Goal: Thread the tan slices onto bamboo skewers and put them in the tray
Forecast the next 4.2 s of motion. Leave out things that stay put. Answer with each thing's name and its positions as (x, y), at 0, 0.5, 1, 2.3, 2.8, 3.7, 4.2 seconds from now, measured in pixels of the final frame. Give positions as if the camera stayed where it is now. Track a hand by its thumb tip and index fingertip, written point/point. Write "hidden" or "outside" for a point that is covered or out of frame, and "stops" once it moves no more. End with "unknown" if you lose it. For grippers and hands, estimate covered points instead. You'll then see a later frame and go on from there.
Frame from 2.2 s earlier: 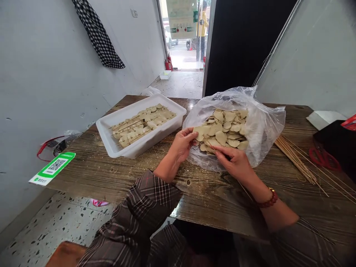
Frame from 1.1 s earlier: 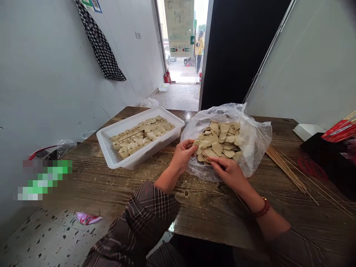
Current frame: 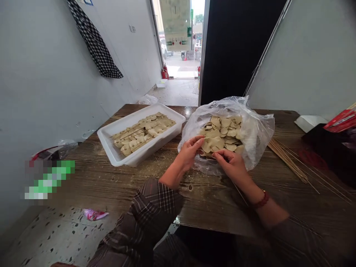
bamboo skewer with tan slices: (214, 154) hidden hidden (227, 147) stops
tan slice: (209, 140) (200, 145) (207, 142) (223, 138) (223, 139) (223, 138) (221, 140)
left hand: (206, 141)/(206, 140) (201, 142)/(202, 149) (206, 143)/(206, 150) (211, 151)/(215, 150) (203, 143)/(205, 145) (210, 153)/(208, 150) (211, 154)/(209, 151)

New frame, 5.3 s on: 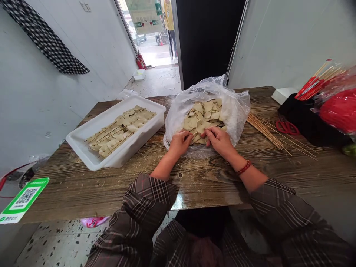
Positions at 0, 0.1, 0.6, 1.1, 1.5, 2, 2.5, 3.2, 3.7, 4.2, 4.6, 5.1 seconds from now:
bamboo skewer with tan slices: (206, 131) (206, 131) (206, 132) (204, 133) (200, 137) (198, 139) (197, 143) stops
tan slice: (201, 126) (201, 126) (201, 127) (199, 128) (195, 132) (193, 135) (192, 139) stops
tan slice: hidden (196, 136) (195, 137) (181, 129) (180, 127) (176, 126) (173, 124) (175, 124) (178, 125) (177, 125) (179, 126) (181, 126)
left hand: (193, 137)/(194, 140) (195, 138)/(194, 140) (194, 139)/(194, 139) (182, 127)/(182, 127) (183, 131)/(180, 125) (176, 126)/(174, 126) (173, 125)/(173, 123) (177, 126)/(176, 126) (179, 128)/(178, 126) (174, 125)/(174, 125) (177, 127)/(177, 126) (177, 128)/(179, 126)
right hand: (205, 131)/(203, 137) (205, 131)/(203, 137) (205, 131)/(203, 137) (205, 134)/(203, 137) (200, 139)/(198, 143) (199, 141)/(198, 145) (199, 145)/(198, 149) stops

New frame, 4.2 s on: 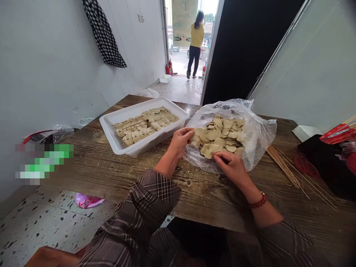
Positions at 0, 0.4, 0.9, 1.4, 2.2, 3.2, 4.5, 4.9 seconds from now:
bamboo skewer with tan slices: (213, 154) (213, 154) (213, 154) (213, 154) (211, 154) (214, 151) (214, 150) (224, 146)
tan slice: (199, 132) (201, 133) (202, 134) (201, 135) (202, 135) (209, 135) (210, 137) (219, 136)
left hand: (197, 132)/(196, 131) (199, 134)/(197, 133) (198, 135)/(200, 133) (197, 136)/(196, 134) (197, 138)/(197, 137) (207, 135)/(211, 136) (214, 140)/(215, 139) (208, 135)/(207, 137)
right hand: (215, 157)/(212, 160) (214, 157)/(211, 159) (214, 156)/(212, 159) (214, 156)/(212, 160) (212, 155)/(210, 159) (215, 154)/(212, 157) (216, 154)/(216, 161) (225, 148)/(224, 153)

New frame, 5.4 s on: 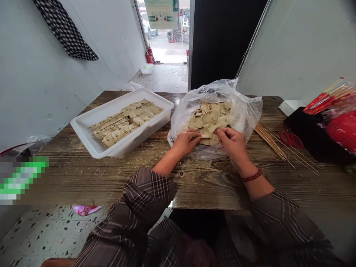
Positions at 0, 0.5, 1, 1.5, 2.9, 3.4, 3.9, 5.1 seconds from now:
bamboo skewer with tan slices: (217, 129) (212, 136) (206, 143) (205, 144) (204, 143) stops
tan slice: (211, 119) (204, 125) (198, 134) (198, 134) (196, 134) (197, 133) (197, 134) hidden
tan slice: hidden (187, 124) (178, 120) (179, 120) (180, 120) (184, 121) stops
left hand: (200, 140)/(203, 138) (186, 124)/(187, 124) (177, 122)/(176, 119) (177, 122)/(178, 119) (177, 120)/(175, 118) (180, 122)/(179, 121) (182, 124)/(182, 121) (190, 125)/(188, 123)
right hand: (217, 130)/(215, 135) (211, 137)/(211, 143) (206, 145)/(207, 150) (206, 146)/(206, 150) (206, 145)/(206, 150) (206, 145)/(206, 150) (206, 145)/(206, 149) (204, 141)/(205, 147)

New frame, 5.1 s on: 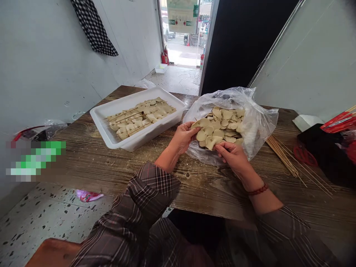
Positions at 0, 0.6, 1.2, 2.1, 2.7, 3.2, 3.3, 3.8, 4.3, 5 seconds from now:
bamboo skewer with tan slices: (214, 145) (210, 145) (210, 146) (222, 136) (233, 130) (229, 130) (230, 130) (218, 139) (216, 145) (214, 146)
tan slice: (199, 125) (195, 122) (197, 123) (212, 117) (227, 110) (224, 112) (224, 111) (207, 121) (200, 126) (198, 132)
tan slice: hidden hidden hidden hidden hidden (215, 133) (211, 132) (190, 121) (187, 120) (183, 115)
left hand: (203, 127)/(200, 125) (199, 121)/(200, 121) (200, 121)/(201, 123) (200, 123)/(202, 125) (213, 142)/(214, 137) (214, 134)/(216, 136) (207, 129)/(208, 131) (191, 121)/(187, 120) (186, 119)/(182, 119) (181, 116)/(177, 115)
right hand: (215, 145)/(214, 151) (212, 147)/(210, 152) (212, 147)/(209, 152) (224, 140)/(220, 142) (235, 133)/(229, 135) (233, 136)/(228, 137) (233, 136)/(227, 137) (222, 143)/(218, 146) (219, 147)/(214, 150) (216, 150)/(213, 153)

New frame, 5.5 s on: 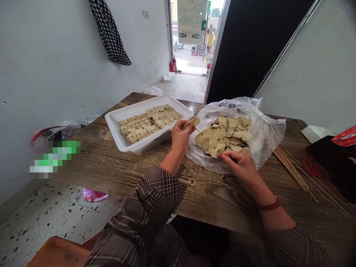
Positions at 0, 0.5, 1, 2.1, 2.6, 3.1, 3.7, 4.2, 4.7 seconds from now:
tan slice: (204, 137) (204, 136) (203, 136) (203, 136) (205, 136) (203, 135) (203, 136) (209, 131) (208, 130)
tan slice: (193, 122) (195, 123) (192, 123) (195, 124) (200, 125) (198, 125) (197, 127) (204, 121) (204, 121)
left hand: (193, 124)/(189, 124) (194, 125)/(191, 126) (190, 124)/(187, 122) (193, 125)/(189, 124) (196, 125)/(194, 125) (200, 123)/(200, 124) (202, 125)/(201, 126) (203, 126)/(207, 128) (219, 144)/(215, 138)

